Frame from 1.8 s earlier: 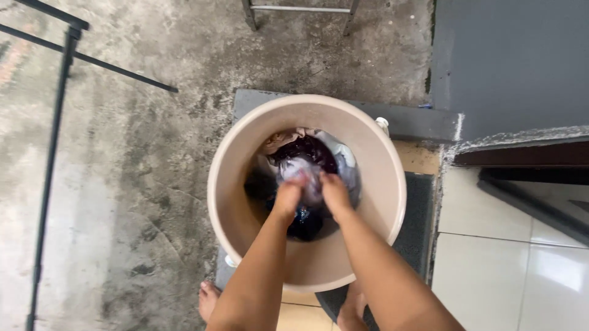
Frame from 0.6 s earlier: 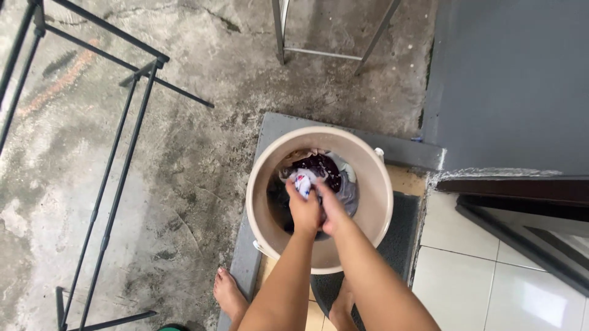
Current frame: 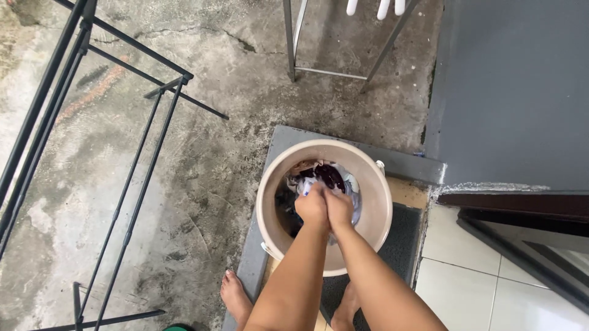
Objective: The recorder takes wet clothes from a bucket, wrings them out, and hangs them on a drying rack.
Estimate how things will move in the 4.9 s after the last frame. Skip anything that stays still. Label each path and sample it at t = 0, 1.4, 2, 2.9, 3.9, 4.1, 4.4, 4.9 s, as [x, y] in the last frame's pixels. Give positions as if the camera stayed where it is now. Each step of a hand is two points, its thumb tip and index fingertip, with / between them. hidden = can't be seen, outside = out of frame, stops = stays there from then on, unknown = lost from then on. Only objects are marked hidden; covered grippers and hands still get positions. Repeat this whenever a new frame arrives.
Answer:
white shorts with colorful print: [318, 189] [327, 180] [363, 137] [356, 125] [261, 196] [253, 119] [310, 146] outside
left hand: [319, 183]/[320, 191] [290, 180]/[290, 177] [256, 139]/[265, 144] [227, 117]/[169, 116] outside [191, 28]/[184, 5] [211, 113]/[238, 172] unknown
right hand: [326, 187]/[322, 198] [364, 172]/[361, 172] [492, 81]/[464, 59] unknown

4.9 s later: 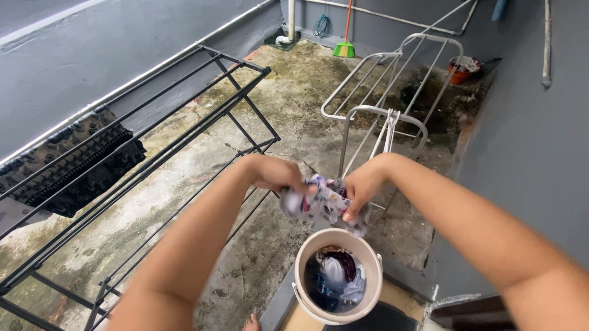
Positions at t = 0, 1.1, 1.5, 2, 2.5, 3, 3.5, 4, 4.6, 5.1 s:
white shorts with colorful print: [324, 200] [314, 182] [336, 209] [300, 106] [243, 152] [243, 198] [214, 178] [171, 172] [84, 65] [93, 59]
left hand: [313, 190]/[306, 195] [271, 171]/[283, 157] [277, 195]/[272, 178] [241, 183]/[250, 153] [217, 129]/[206, 128] [217, 162]/[205, 166] [213, 166]/[214, 139] [156, 93]/[159, 95] outside [59, 72]/[62, 62]
right hand: [345, 214]/[365, 206] [375, 157]/[377, 158] [368, 195]/[373, 194] [355, 146]/[349, 141] [311, 123]/[314, 118] [297, 149]/[295, 133] [218, 127]/[191, 123] [206, 153]/[203, 146] outside outside

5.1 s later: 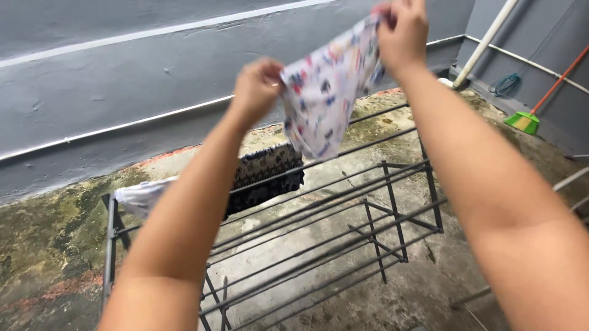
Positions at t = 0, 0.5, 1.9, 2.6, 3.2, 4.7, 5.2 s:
white shorts with colorful print: [327, 92] [320, 147] [328, 138] [337, 147] hidden hidden hidden
left hand: [277, 83]/[285, 73] [297, 143]/[297, 139] [305, 137]/[303, 120] [486, 196]/[509, 176] outside outside outside
right hand: [383, 20]/[380, 16] [355, 116]/[355, 113] [345, 130]/[356, 109] [499, 218]/[518, 198] outside outside outside

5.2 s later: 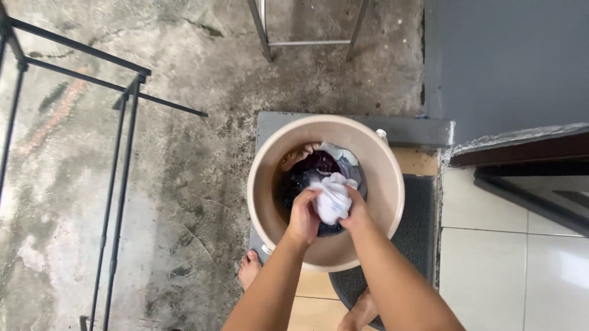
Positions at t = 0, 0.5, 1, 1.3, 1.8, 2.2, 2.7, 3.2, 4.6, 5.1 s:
white shirt with gray and blue patches: [331, 197] [315, 194] [320, 180] [322, 178] [319, 208] [327, 218] [321, 197] [315, 213] hidden hidden
left hand: [314, 190]/[319, 191] [313, 181]/[290, 164] [333, 171]/[324, 171] [312, 167]/[320, 171] [332, 177]/[338, 187] [332, 174]/[342, 178] [304, 183]/[303, 177] [306, 143]/[306, 171] unknown
right hand: [344, 180]/[330, 181] [341, 194]/[328, 200] [338, 165]/[325, 169] [321, 173]/[327, 176] [300, 213]/[310, 214] [306, 231]/[318, 230] [323, 212]/[340, 174] [355, 189]/[343, 190] unknown

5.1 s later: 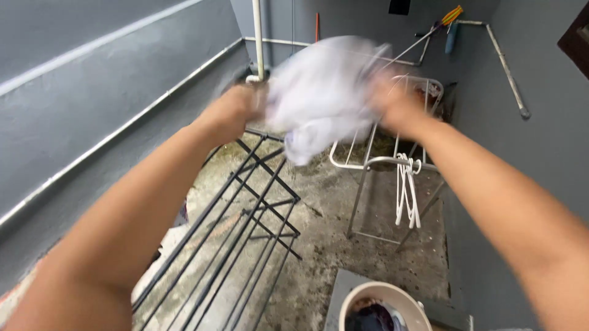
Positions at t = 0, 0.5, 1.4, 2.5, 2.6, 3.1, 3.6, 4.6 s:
white shirt with gray and blue patches: [319, 95] [300, 91] [306, 175] [221, 162] [214, 140] [160, 151] [130, 118] [192, 171]
left hand: [240, 123]/[249, 121] [229, 116]/[227, 92] [271, 143]/[289, 141] [167, 127]/[154, 128] [167, 160]/[158, 131] [69, 127]/[74, 119] [80, 128]/[64, 118] [145, 189]/[146, 185]
right hand: [390, 116]/[375, 107] [382, 96]/[378, 94] [339, 102]/[321, 139] [306, 110]/[299, 113] [299, 96]/[293, 99] [240, 79]/[240, 75] [203, 39]/[196, 39] [238, 133]/[231, 116]

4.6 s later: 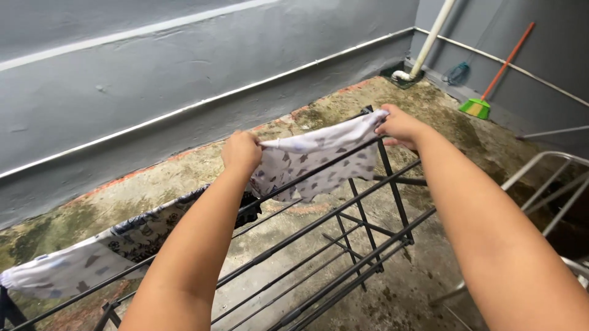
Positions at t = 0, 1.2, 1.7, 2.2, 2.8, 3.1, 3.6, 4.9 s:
white shirt with gray and blue patches: [318, 161] [312, 117] [325, 135] [321, 139] [321, 139] [321, 139] hidden hidden
left hand: [259, 146]/[261, 142] [275, 118]/[252, 102] [296, 144]/[295, 137] [315, 145]/[301, 120] [431, 218]/[440, 186] [478, 323]/[491, 294] outside outside
right hand: [375, 133]/[377, 109] [341, 100]/[346, 67] [345, 105]/[348, 105] [349, 126]/[356, 108] [429, 225]/[435, 201] outside/[510, 312] outside outside

